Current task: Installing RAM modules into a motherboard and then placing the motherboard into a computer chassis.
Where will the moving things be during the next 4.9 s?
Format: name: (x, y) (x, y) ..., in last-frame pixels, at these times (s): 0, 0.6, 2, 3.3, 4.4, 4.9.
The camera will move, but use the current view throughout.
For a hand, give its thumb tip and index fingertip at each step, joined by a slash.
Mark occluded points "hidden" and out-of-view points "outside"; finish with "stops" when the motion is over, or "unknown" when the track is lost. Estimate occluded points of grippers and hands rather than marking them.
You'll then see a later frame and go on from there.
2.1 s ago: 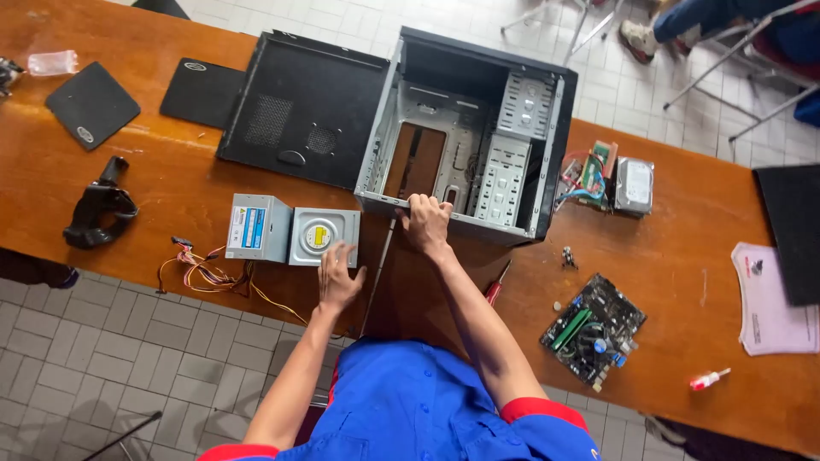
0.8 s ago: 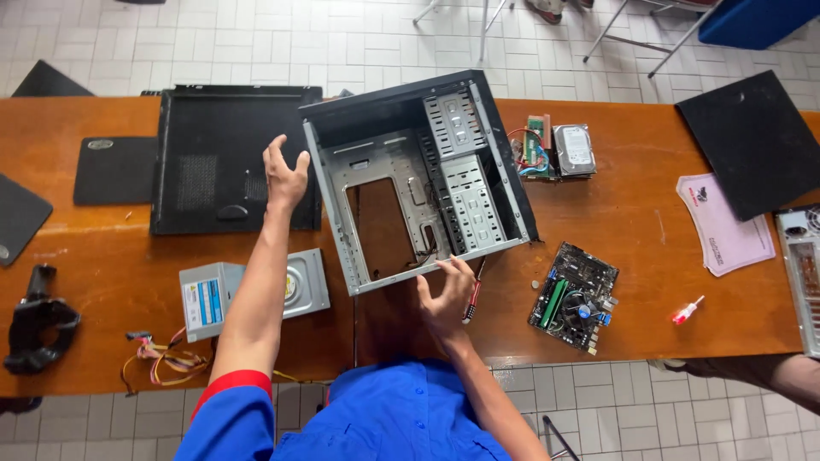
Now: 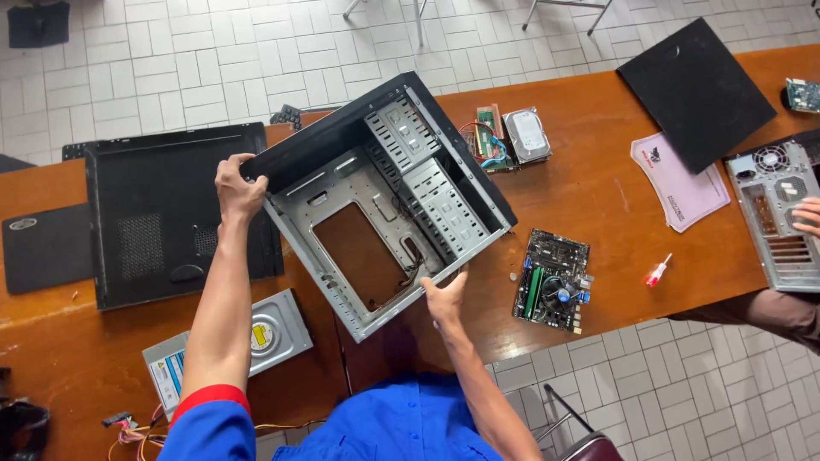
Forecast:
open black computer case: (382, 205) (390, 228) (395, 236) (409, 255) (384, 258) (383, 257)
silver optical drive: (273, 330) (273, 330) (273, 330) (273, 330) (271, 379) (267, 379)
left hand: (261, 177)/(251, 157) (271, 262)/(252, 247) (286, 289)/(256, 278) (312, 350)/(303, 336) (321, 388)/(289, 348) (316, 381)/(293, 346)
right hand: (422, 277)/(467, 259) (464, 280)/(489, 249) (508, 262)/(520, 264) (501, 263)/(501, 242) (466, 224)/(462, 205) (472, 236)/(472, 220)

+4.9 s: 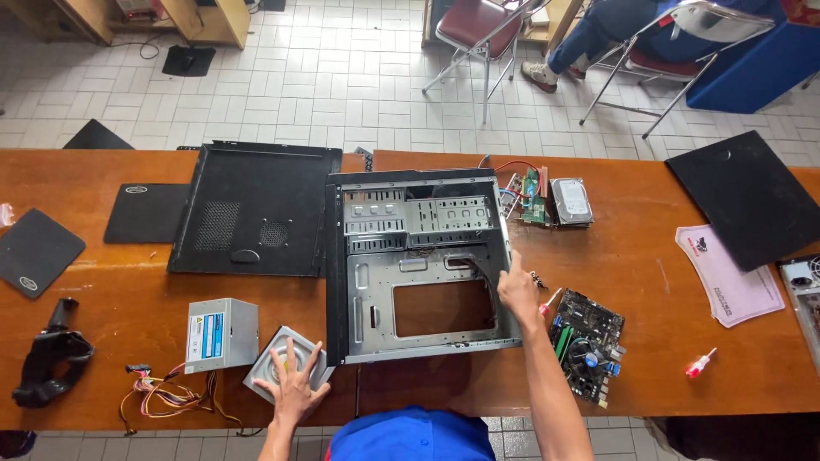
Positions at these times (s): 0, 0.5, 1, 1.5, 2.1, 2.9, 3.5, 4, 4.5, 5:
silver optical drive: (290, 368) (296, 383) (284, 371) (298, 324) (297, 317) stops
grey power supply with cables: (222, 334) (222, 334) (222, 334) (222, 334) (222, 334) (248, 324) (260, 328) stops
silver coin cell battery: hidden hidden hidden hidden hidden hidden (548, 328) (545, 328) (578, 315) (594, 327)
left hand: (332, 384)/(321, 342) (341, 415)/(329, 366) (312, 386)/(299, 349) (298, 321)/(286, 300) (245, 310)/(209, 290) (251, 308)/(227, 295) (444, 311)/(442, 292) (450, 316)/(444, 304) stops
right hand: (507, 269)/(509, 255) (510, 272)/(512, 259) (507, 273)/(509, 262) (503, 272)/(507, 261) (495, 276)/(502, 268) (492, 276)/(502, 267) (533, 350)/(532, 344) (543, 331)/(546, 331) (578, 317)/(576, 312) (586, 329)/(588, 329)

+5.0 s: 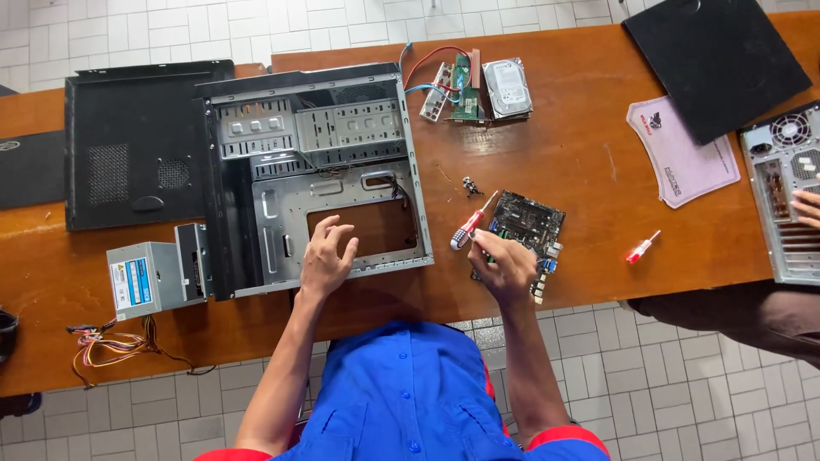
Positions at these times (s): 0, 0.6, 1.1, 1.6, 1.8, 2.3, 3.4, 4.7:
silver coin cell battery: (473, 234) (429, 264) (453, 252) (560, 272) (551, 268) hidden hidden (438, 228)
black motherboard with CPU fan: (523, 243) (523, 243) (523, 243) (520, 244) (521, 244) (523, 255) (507, 252) (360, 220)
left hand: (355, 241)/(351, 229) (430, 262)/(431, 254) (438, 260)/(435, 243) (480, 285)/(484, 264) (495, 279)/(488, 249) (490, 281)/(487, 266) (458, 288)/(462, 258) (348, 275)/(321, 244)
right hand: (472, 237)/(470, 237) (434, 260)/(428, 267) (457, 255)/(455, 257) (562, 268)/(567, 272) (551, 264)/(553, 269) (567, 280)/(566, 284) (536, 258)/(538, 253) (452, 221)/(460, 211)

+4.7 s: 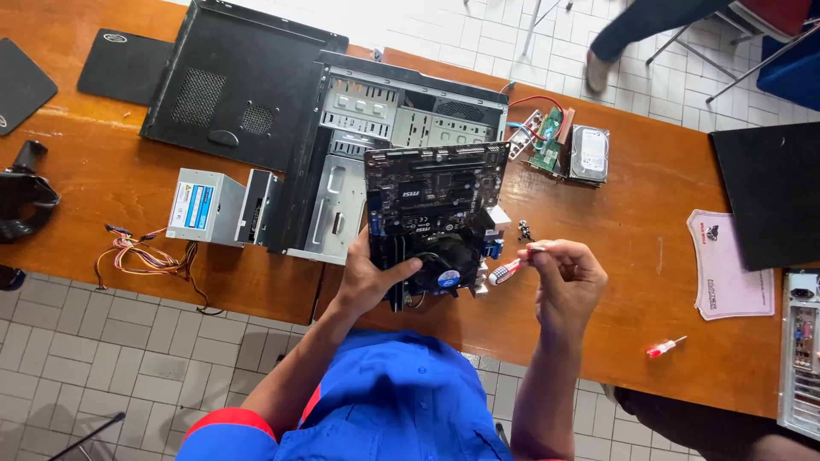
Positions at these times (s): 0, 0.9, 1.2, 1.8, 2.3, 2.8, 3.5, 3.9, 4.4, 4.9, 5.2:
silver coin cell battery: (523, 254) (457, 233) (451, 232) (448, 230) (446, 229) (448, 233) hidden hidden (457, 248) stops
black motherboard with CPU fan: (433, 220) (446, 238) (445, 237) (448, 234) (442, 233) (447, 236) (446, 240) (448, 241) (453, 251) stops
left hand: (422, 266)/(405, 229) (437, 271)/(424, 240) (436, 269)/(421, 242) (434, 272)/(416, 238) (420, 257)/(411, 226) (420, 263)/(411, 232) (434, 269)/(422, 245) (439, 271)/(427, 249) (439, 277)/(429, 251) stops
right hand: (536, 252)/(548, 246) (457, 235)/(460, 235) (456, 230)/(492, 214) (451, 234)/(502, 182) (487, 237)/(510, 182) (488, 249)/(513, 192) (451, 238)/(517, 184) (455, 231)/(516, 189) (459, 241)/(473, 222) (463, 249)/(469, 238) (462, 248)/(472, 237)

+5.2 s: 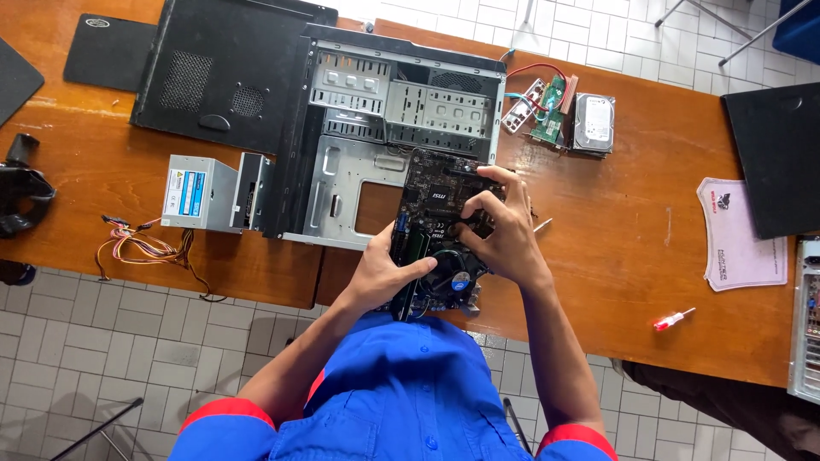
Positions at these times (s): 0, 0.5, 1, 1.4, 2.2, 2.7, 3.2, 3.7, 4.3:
black motherboard with CPU fan: (450, 233) (446, 234) (444, 237) (438, 238) (439, 238) (432, 243) (439, 249) (431, 256) (414, 236)
left hand: (440, 259)/(429, 236) (437, 255)/(426, 235) (432, 261)/(423, 238) (431, 265)/(420, 240) (431, 265)/(416, 244) (427, 270)/(409, 255) (434, 274)/(413, 265) (425, 263)/(408, 263) (412, 243)/(398, 238)
right hand: (459, 228)/(468, 216) (458, 225)/(463, 223) (454, 236)/(467, 216) (447, 234)/(481, 202) (448, 237)/(505, 181) (436, 244)/(491, 186) (438, 246)/(482, 201) (432, 243)/(471, 211) (417, 225)/(461, 196)

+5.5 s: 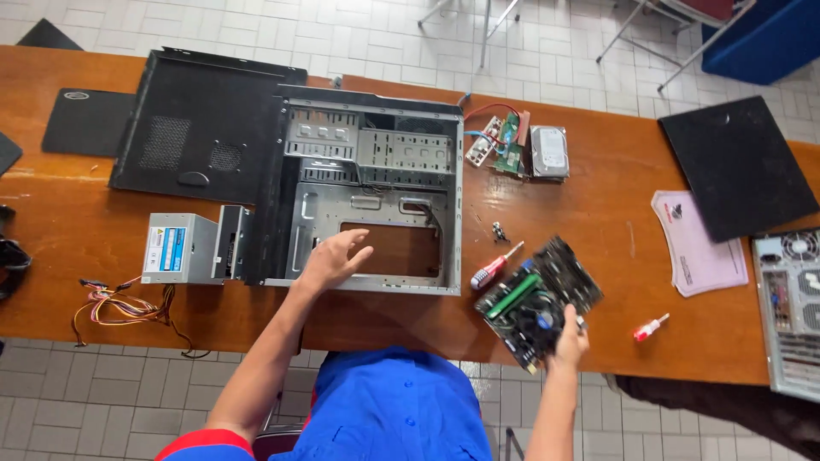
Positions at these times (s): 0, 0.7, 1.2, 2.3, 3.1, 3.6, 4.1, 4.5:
black motherboard with CPU fan: (538, 302) (541, 323) (533, 318) (542, 310) stops
metal I/O shield plate: (484, 141) (484, 141) (484, 141) (480, 135) (473, 155) (505, 181) (445, 235) (417, 245)
left hand: (369, 251)/(366, 233) (363, 255)/(357, 254) (376, 267)/(370, 255) (372, 298)/(362, 271) (374, 295)/(356, 269) (370, 294)/(365, 266) (408, 257)/(412, 236) (420, 257)/(422, 253)
right hand: (569, 304)/(568, 315) (568, 326)/(577, 347) (563, 326)/(565, 329) (465, 168)/(472, 155) (465, 175)/(475, 175) (508, 209)/(512, 199) (469, 253)/(469, 237) (471, 262)/(454, 250)

